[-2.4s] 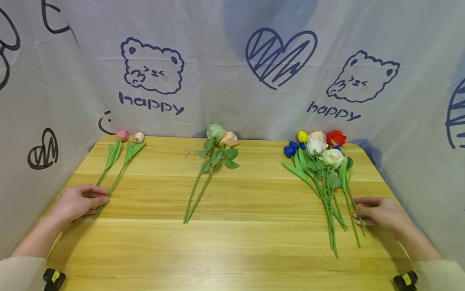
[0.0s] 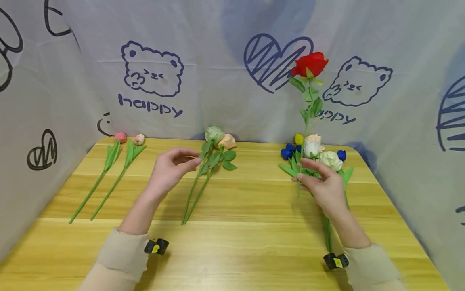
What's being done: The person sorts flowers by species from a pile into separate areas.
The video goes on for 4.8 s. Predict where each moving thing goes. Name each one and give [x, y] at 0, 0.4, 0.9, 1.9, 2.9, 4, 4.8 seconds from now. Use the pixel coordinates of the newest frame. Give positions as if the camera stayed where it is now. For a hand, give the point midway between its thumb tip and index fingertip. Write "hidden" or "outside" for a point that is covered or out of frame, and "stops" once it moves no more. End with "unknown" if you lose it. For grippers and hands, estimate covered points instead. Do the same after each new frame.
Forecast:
red rose: [307, 118] [261, 124] [233, 138] [227, 140] [223, 154] [225, 171] [224, 171]
left hand: [199, 157] [225, 157] [229, 160] [227, 159] [218, 166] [219, 178] [220, 177]
right hand: [293, 166] [258, 173] [236, 184] [238, 184] [328, 181] [339, 206] [342, 204]

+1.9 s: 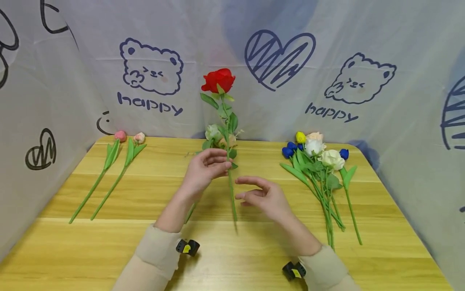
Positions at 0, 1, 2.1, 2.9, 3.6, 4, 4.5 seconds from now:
red rose: [227, 139] [224, 154] [226, 170] stops
blue tulip: [347, 192] [347, 192] [347, 192] [351, 194] [331, 165] [294, 148] [262, 144]
left hand: [227, 158] [219, 165] [220, 177] [220, 176] [224, 164] [230, 165] [237, 175]
right hand: [239, 184] [330, 180] [341, 205] [344, 203] [321, 182] [286, 168] [256, 161]

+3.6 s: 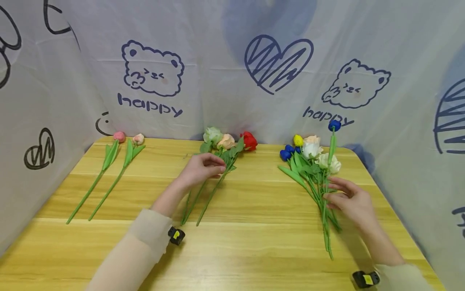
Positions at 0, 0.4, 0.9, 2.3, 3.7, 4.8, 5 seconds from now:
blue tulip: [329, 166] [294, 148] [264, 144] [257, 144] [150, 150] [109, 166] [110, 169]
left hand: [223, 166] [229, 166] [236, 176] [240, 182] [142, 185] [95, 198] [97, 199]
right hand: [318, 184] [284, 170] [255, 163] [249, 164] [320, 198] [319, 205] [319, 205]

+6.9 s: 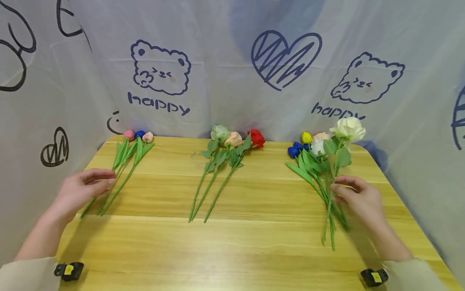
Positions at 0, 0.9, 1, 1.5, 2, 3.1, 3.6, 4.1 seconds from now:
cream rose: [335, 173] [280, 146] [275, 146] [265, 148] [261, 150] [243, 149] [223, 156] [219, 162]
left hand: [120, 176] [230, 166] [237, 166] [246, 173] [247, 176] [235, 171] [217, 172] [212, 173]
right hand: [325, 181] [272, 157] [267, 155] [256, 157] [255, 159] [262, 159] [301, 168] [325, 182]

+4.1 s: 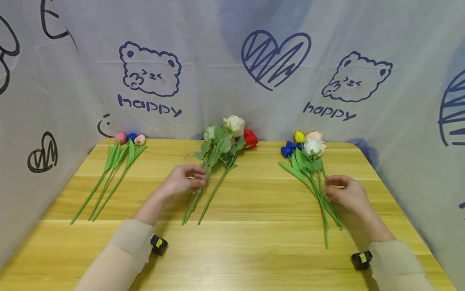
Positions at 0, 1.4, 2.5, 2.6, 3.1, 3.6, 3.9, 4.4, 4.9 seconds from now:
white rose: [320, 190] [319, 188] [317, 172] [314, 168] [281, 154] [250, 151] stops
left hand: [205, 175] [207, 181] [212, 166] [216, 166] [238, 168] [242, 175] stops
right hand: [318, 181] [313, 182] [313, 169] [310, 166] [279, 153] [249, 149] stops

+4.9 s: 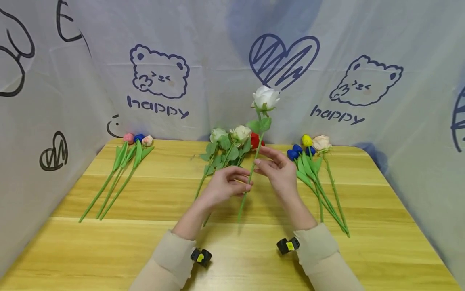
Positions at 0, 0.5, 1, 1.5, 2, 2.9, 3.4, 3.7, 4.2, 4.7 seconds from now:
white rose: [256, 154] [238, 153] [217, 156] [214, 165] stops
blue tulip: [319, 188] [319, 188] [319, 188] [319, 188] [319, 188] [319, 187] [319, 183] [315, 171] [273, 150] [255, 148]
left hand: [248, 179] [233, 176] [210, 174] [206, 181] [206, 183] [207, 183] [207, 176] [214, 170] [242, 176] [245, 180]
right hand: [256, 154] [277, 157] [309, 173] [321, 181] [314, 189] [317, 190] [319, 186] [312, 177] [270, 162] [251, 160]

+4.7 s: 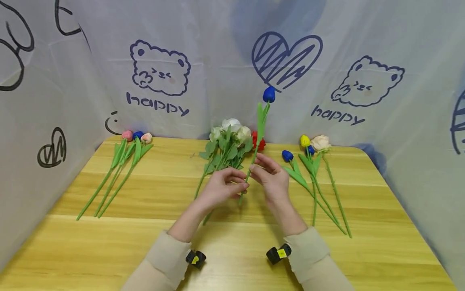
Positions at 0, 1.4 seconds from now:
blue tulip: [256, 148] [230, 147]
left hand: [246, 180] [220, 178]
right hand: [251, 159] [279, 164]

